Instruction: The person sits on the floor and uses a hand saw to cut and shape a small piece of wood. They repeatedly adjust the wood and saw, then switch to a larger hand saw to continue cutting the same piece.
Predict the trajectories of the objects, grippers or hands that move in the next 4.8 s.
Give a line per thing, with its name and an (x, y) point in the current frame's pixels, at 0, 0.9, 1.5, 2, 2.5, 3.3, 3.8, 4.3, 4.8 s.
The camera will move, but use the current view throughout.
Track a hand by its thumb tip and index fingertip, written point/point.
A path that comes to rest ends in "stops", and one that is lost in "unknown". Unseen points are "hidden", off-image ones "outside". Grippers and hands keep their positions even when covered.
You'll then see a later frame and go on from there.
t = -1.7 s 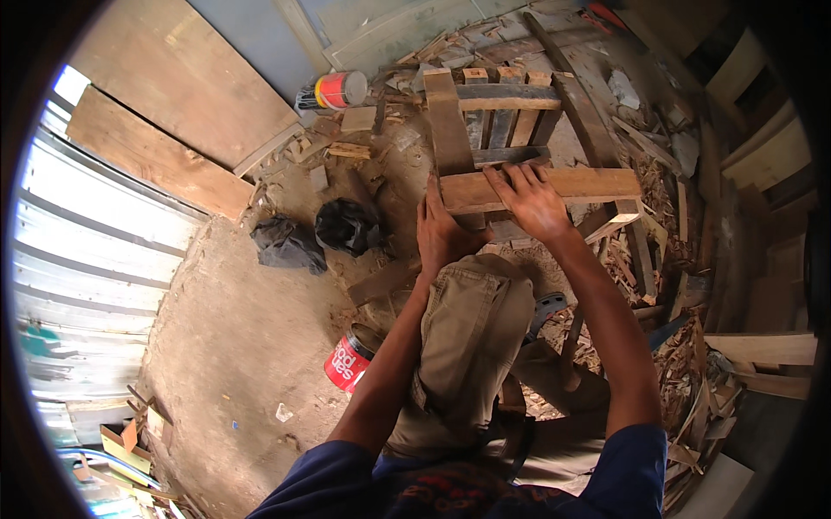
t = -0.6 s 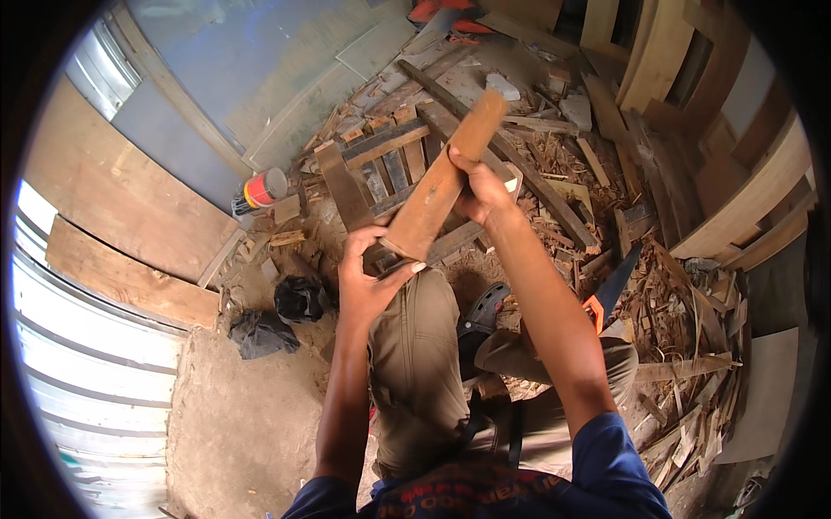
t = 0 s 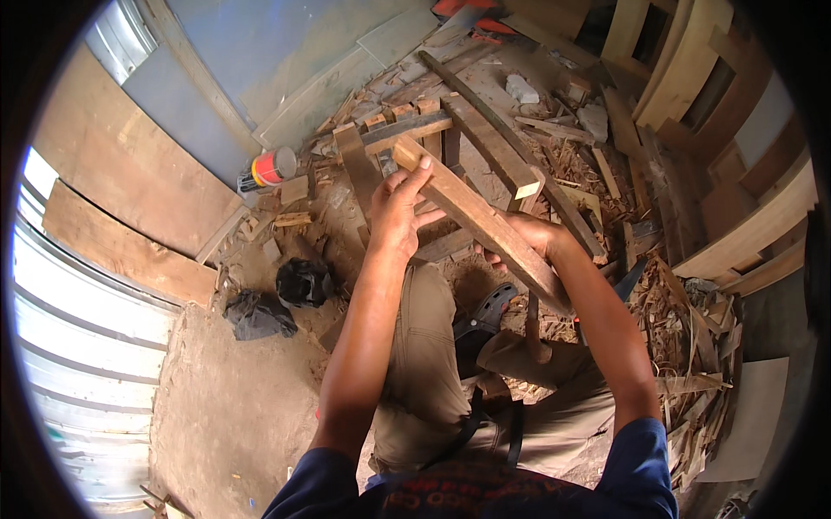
short wooden plank: (484, 226) (448, 184) (442, 175) (440, 175) (451, 174) (455, 172) (457, 171) (456, 169) (449, 156)
left hand: (425, 158)/(425, 166) (339, 211)/(359, 214) (365, 211)/(359, 209) (347, 211)/(353, 210) (377, 197)/(359, 182) (395, 218)/(398, 172) (395, 217)/(398, 172) (394, 210)/(396, 170) (388, 194)/(386, 182)
right hand: (487, 194)/(471, 235) (449, 204)/(444, 167) (435, 193)/(431, 161) (424, 197)/(428, 166) (425, 200)/(430, 167) (504, 194)/(535, 164) (504, 194)/(530, 160) (499, 194)/(529, 149) (516, 139)/(518, 133)

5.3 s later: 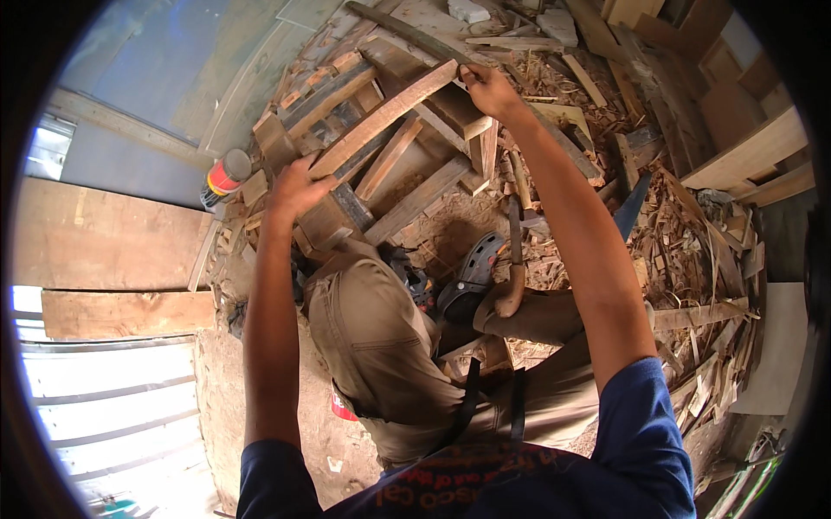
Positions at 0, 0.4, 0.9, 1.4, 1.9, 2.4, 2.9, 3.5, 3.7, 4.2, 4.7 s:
short wooden plank: (382, 115) (393, 119) (371, 135) (370, 131) (365, 122) (356, 116) (362, 117) (368, 135) stops
left hand: (338, 176)/(321, 157) (356, 168)/(326, 141) (304, 161)/(304, 158) (312, 193)/(296, 178) (300, 187)/(283, 179) (280, 174)/(274, 194) (286, 177)/(281, 194) (271, 191)/(286, 171) (258, 208)/(272, 189) (277, 213)/(295, 201) (298, 202)/(295, 196)
right hand: (459, 70)/(461, 69) (451, 77)/(474, 75) (443, 83)/(464, 77) (455, 69)/(460, 80) (450, 65)/(468, 74) (436, 52)/(462, 56) (440, 56)/(461, 63) (460, 74)/(479, 74) (446, 85)/(473, 64) (434, 91)/(468, 63) (454, 80)/(470, 69)

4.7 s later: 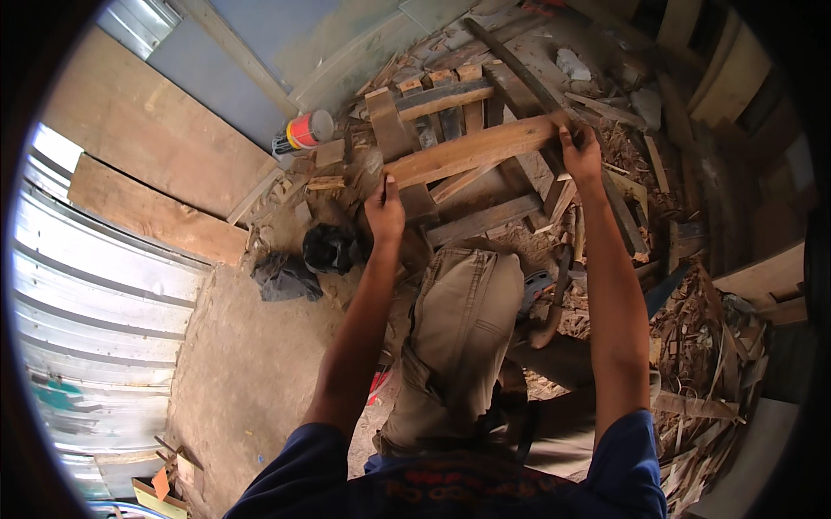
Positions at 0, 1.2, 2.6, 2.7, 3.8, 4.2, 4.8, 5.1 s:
hand saw with orange handle: (658, 296) (658, 296) (639, 317) (637, 316) (587, 233) (590, 241) (591, 242) (592, 226)
left hand: (393, 176)/(389, 171) (388, 129)/(375, 138) (520, 165)/(485, 122) (522, 164)/(486, 121) (524, 125)/(505, 136) (527, 127)/(509, 142) (529, 131)/(515, 144) (526, 134)/(509, 146)
right hand: (561, 127)/(575, 123) (570, 162)/(577, 159) (601, 322)/(613, 323) (602, 323)/(614, 326) (596, 293)/(599, 294) (597, 303)/(599, 309) (602, 311)/(597, 316) (610, 288)/(604, 298)

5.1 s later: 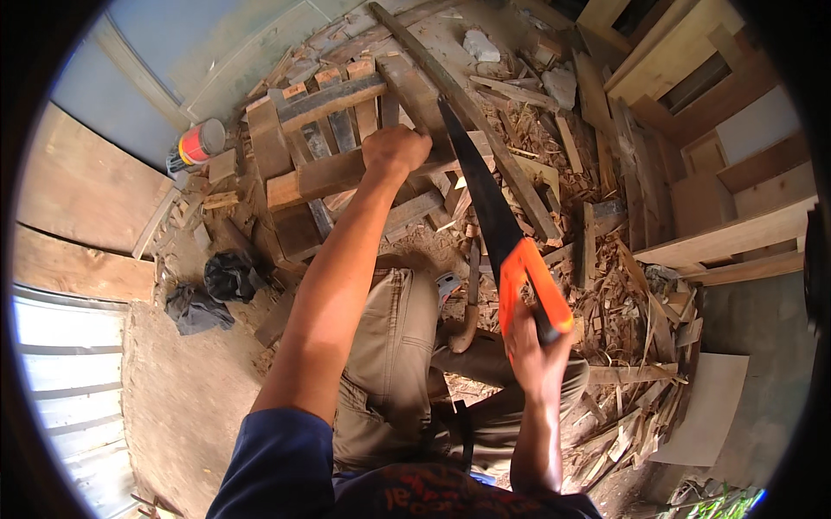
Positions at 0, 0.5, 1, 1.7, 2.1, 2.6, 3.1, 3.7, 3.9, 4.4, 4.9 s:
short wooden plank: (375, 165) (382, 164) (373, 165) (386, 167) (387, 168) stops
hand saw with orange handle: (501, 231) (497, 222) (485, 209) (503, 239) (503, 266) (501, 251) (503, 241) (516, 251) (468, 124) (474, 128) (476, 129)
right hand: (522, 310)/(517, 320) (511, 298)/(509, 293) (498, 278)/(492, 286) (517, 310)/(517, 289) (512, 354)/(510, 347) (513, 342)/(511, 341) (519, 322)/(520, 310) (535, 329)/(534, 311) (484, 177)/(488, 199) (485, 177)/(488, 194) (490, 179)/(489, 196)

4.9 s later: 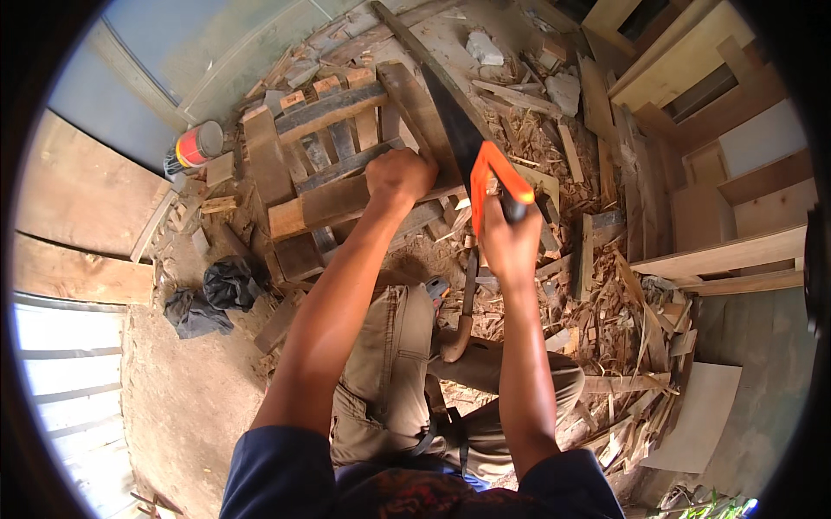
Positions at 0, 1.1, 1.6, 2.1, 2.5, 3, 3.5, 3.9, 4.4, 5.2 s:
short wooden plank: (380, 189) (377, 190) (378, 190) (378, 189) (382, 187) (349, 174) (384, 187) (387, 187) stops
hand saw with orange handle: (473, 153) (471, 175) (467, 166) (472, 172) (470, 152) (516, 220) (499, 288) (504, 299) (485, 186) (496, 246)
left hand: (426, 150)/(411, 167) (422, 150)/(409, 162) (424, 150)/(410, 161) (422, 150)/(411, 161) (428, 145)/(415, 165) (394, 125)/(383, 148) (423, 145)/(406, 167) (428, 149)/(411, 166) (436, 154)/(420, 169) (435, 157)/(420, 176)
right hand: (486, 202)/(485, 218) (480, 234)/(482, 254) (480, 228)/(482, 245) (485, 237)/(482, 252) (484, 211)/(487, 230) (550, 281)/(551, 294) (502, 374)/(505, 369) (502, 389)/(511, 379) (488, 255)/(487, 274) (500, 316)/(502, 304)

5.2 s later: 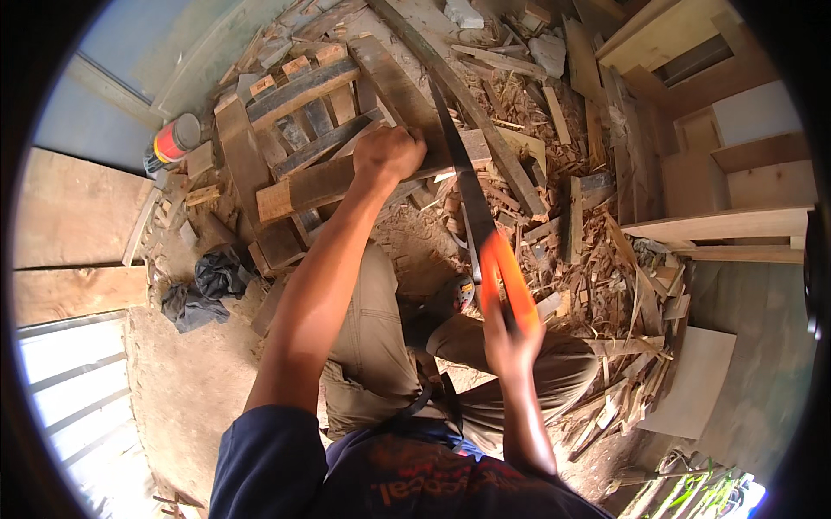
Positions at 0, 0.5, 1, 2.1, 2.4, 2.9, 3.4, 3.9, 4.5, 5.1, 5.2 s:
hand saw with orange handle: (479, 221) (475, 224) (477, 212) (489, 252) (498, 252) (507, 271) (480, 231) (478, 241) (473, 247) (484, 279) (489, 286)
left hand: (414, 132)/(400, 150) (415, 131)/(398, 143) (416, 132)/(398, 138) (409, 128)/(395, 144) (410, 131)/(400, 126) (422, 131)/(403, 141) (420, 134)/(403, 146) (420, 131)/(398, 145) (406, 134)/(387, 140) stops
right hand: (485, 291)/(488, 278) (477, 295)/(478, 300) (484, 282)/(485, 287) (491, 341)/(491, 342) (497, 342)/(502, 335) (497, 364)/(497, 351) (479, 299)/(473, 302) (472, 319)/(470, 317) (464, 324)/(463, 341) (475, 320)/(476, 318) (487, 385)/(495, 373)

